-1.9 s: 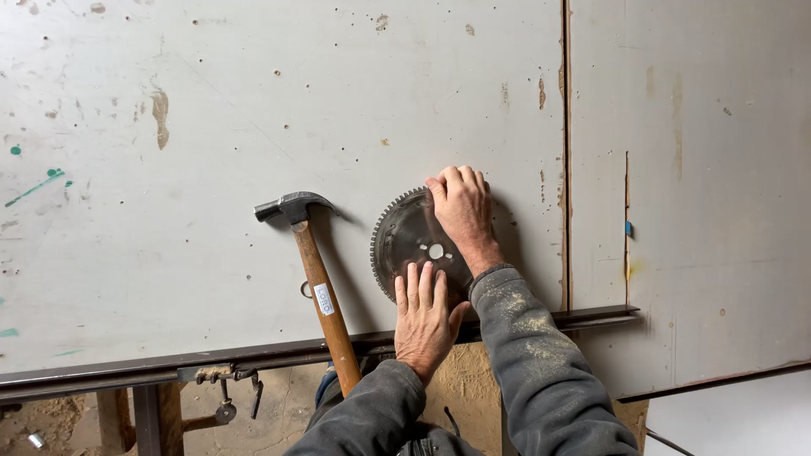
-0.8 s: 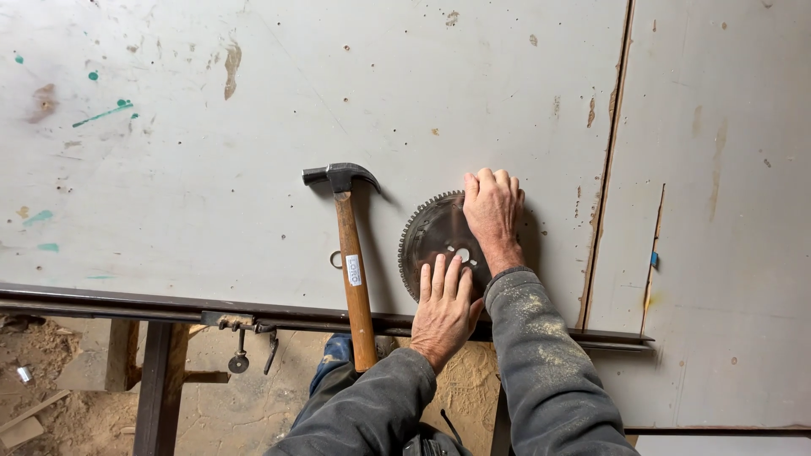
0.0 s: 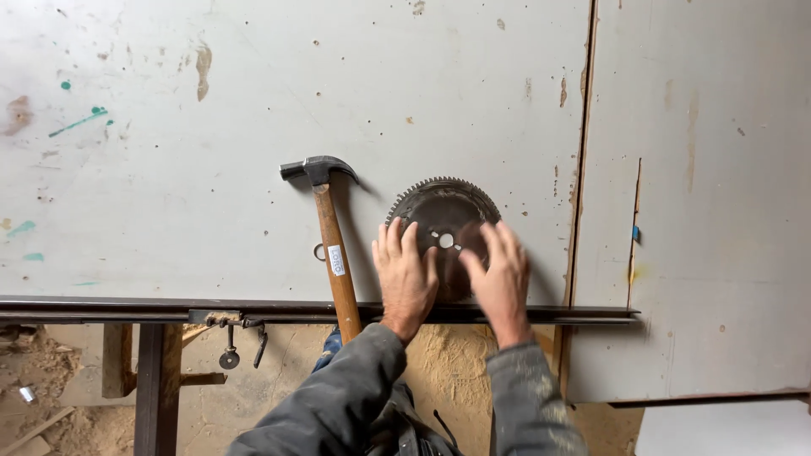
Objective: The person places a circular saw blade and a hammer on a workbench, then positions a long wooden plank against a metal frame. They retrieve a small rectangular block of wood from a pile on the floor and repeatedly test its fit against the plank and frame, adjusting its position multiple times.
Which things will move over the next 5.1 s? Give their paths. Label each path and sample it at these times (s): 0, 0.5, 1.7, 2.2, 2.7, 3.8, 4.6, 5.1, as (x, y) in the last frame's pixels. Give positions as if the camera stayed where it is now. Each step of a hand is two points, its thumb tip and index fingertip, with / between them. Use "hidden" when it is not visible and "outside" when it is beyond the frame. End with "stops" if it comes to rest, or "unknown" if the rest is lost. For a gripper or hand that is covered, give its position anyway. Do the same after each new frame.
circular saw blade: (446, 241) (475, 189) outside stops
claw hammer with wooden handle: (332, 244) (332, 244) (323, 227) (381, 5) outside stops
long dark metal guide rail: (279, 312) (279, 312) (279, 312) (279, 312) (279, 312) (298, 300) (354, 365) (323, 333)
white sliding saw tabletop: (285, 127) (285, 127) (285, 127) (285, 127) (285, 127) (351, 158) (552, 223) (634, 216)
left hand: (433, 250)/(410, 224) (308, 261)/(285, 244) (262, 255)/(264, 242) (285, 241)/(290, 228) (290, 257)/(283, 253) (307, 317)/(280, 275) (420, 385)/(398, 381) (260, 274)/(271, 283)
right hand: (462, 256)/(487, 227) (440, 232)/(479, 187) (316, 298)/(349, 258) (314, 91)/(345, 57) (290, 372)/(286, 361) outside outside/(479, 444) (505, 334)/(471, 358)

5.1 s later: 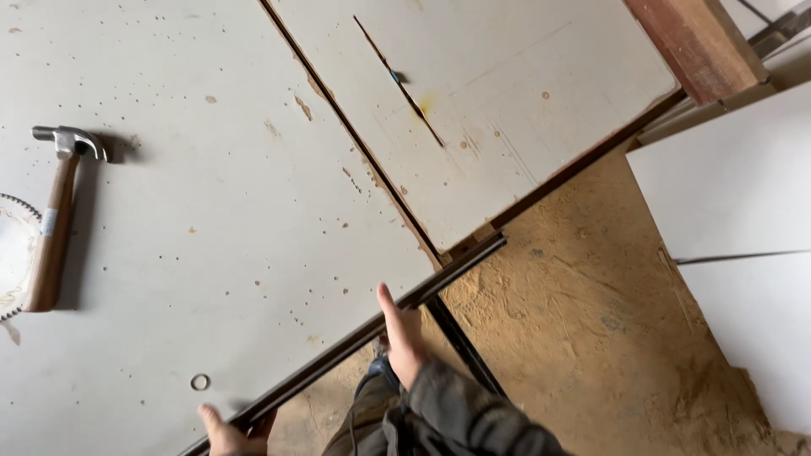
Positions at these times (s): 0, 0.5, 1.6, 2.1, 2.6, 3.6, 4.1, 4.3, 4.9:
long dark metal guide rail: (266, 405) (268, 399) (291, 405) (273, 340) stops
long wooden plank fence with metal brace: (697, 44) (697, 44) (697, 44) (697, 44) (697, 44) (697, 44) (697, 44) (697, 44) outside
metal eye bolt: (747, 104) (747, 104) (747, 104) (747, 104) (741, 102) (732, 99) (720, 106) hidden hidden
left hand: (199, 408)/(231, 398) (211, 401)/(225, 398) (230, 397)/(242, 396) (377, 340)/(364, 329) (497, 266)/(492, 252) (566, 151)/(572, 119) (570, 148)/(579, 114) stops
right hand: (383, 287)/(407, 315) (379, 293)/(381, 290) (383, 313)/(394, 313) (462, 363)/(458, 362) (519, 314)/(509, 319) (689, 137)/(661, 142) (664, 143)/(658, 145) (676, 144)/(680, 137) (629, 18)/(668, 25)

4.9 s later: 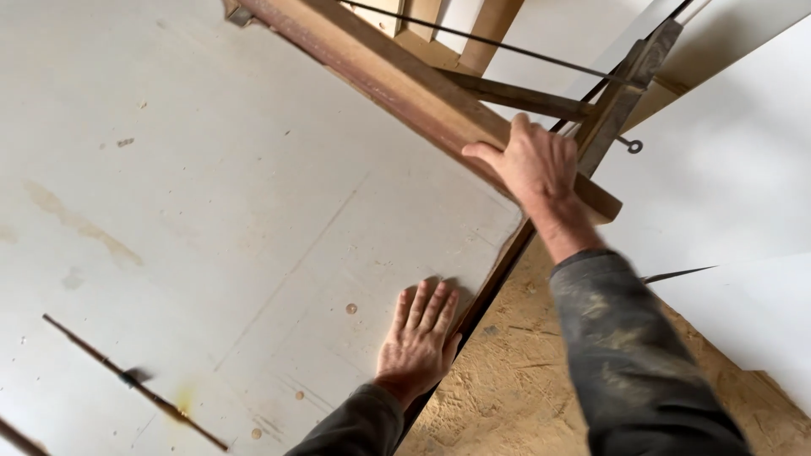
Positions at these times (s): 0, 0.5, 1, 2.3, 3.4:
long wooden plank fence with metal brace: (399, 79) (357, 90) (298, 183) (210, 393) (218, 405)
left hand: (461, 333)/(451, 289) (474, 340)/(440, 276) (475, 364)/(418, 291) outside/(322, 412) (384, 451)/(322, 407)
right hand: (464, 150)/(518, 133) (446, 165)/(501, 148) (416, 259)/(465, 253) (364, 439)/(402, 427) (349, 406)/(325, 382)

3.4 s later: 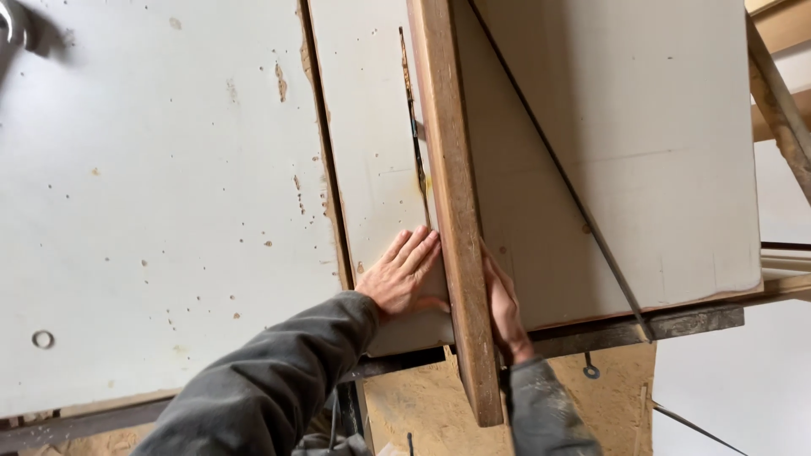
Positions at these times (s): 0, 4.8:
left hand: (442, 309)/(433, 239) (439, 286)/(428, 210)

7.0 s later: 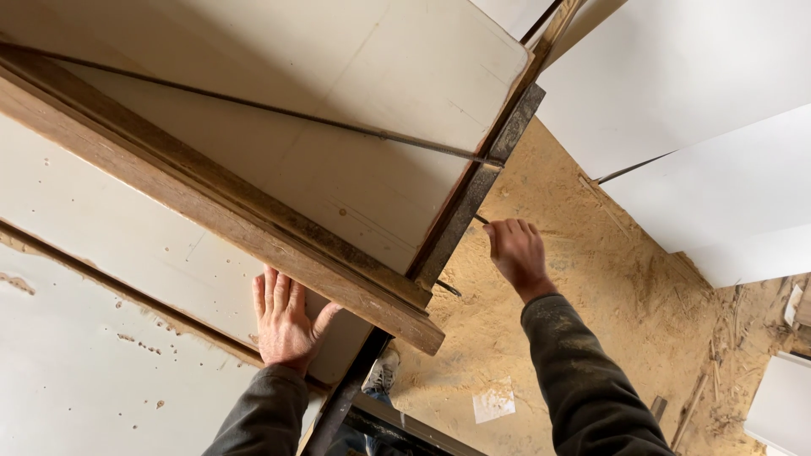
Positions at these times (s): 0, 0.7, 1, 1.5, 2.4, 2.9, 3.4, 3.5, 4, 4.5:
metal eye bolt: (450, 289) (450, 289) (450, 289) (450, 289) (450, 289) (457, 285) (458, 276) (460, 273) (451, 278) (451, 278)
left hand: (340, 301)/(294, 264) (338, 301)/(296, 267) (338, 303)/(296, 267) (333, 302)/(294, 270) (336, 299)/(291, 265) (357, 299)/(299, 262) (352, 293)/(294, 259) (353, 294)/(295, 258) (340, 293)/(290, 257) (345, 289)/(293, 253)
right hand: (485, 226)/(494, 228) (494, 211)/(488, 236) (489, 222)/(487, 233) (497, 212)/(484, 240) (486, 238)/(462, 241) (474, 287)/(459, 271) (471, 276)/(458, 284) (472, 276)/(460, 288) (506, 206)/(475, 219) (502, 204)/(496, 229)

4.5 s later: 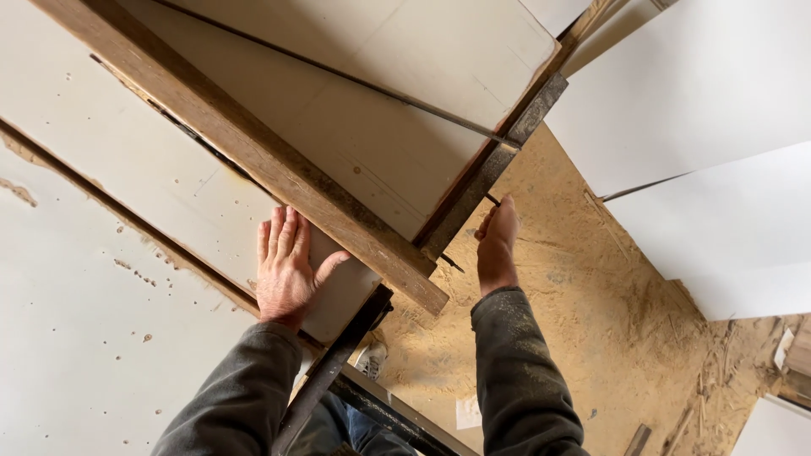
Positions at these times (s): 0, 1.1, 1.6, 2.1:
long wooden plank fence with metal brace: (215, 127) (130, 132) (37, 195) hidden
left hand: (347, 254)/(298, 212) (355, 320)/(321, 279) outside outside
right hand: (510, 195)/(503, 217) (374, 241)/(421, 230) unknown

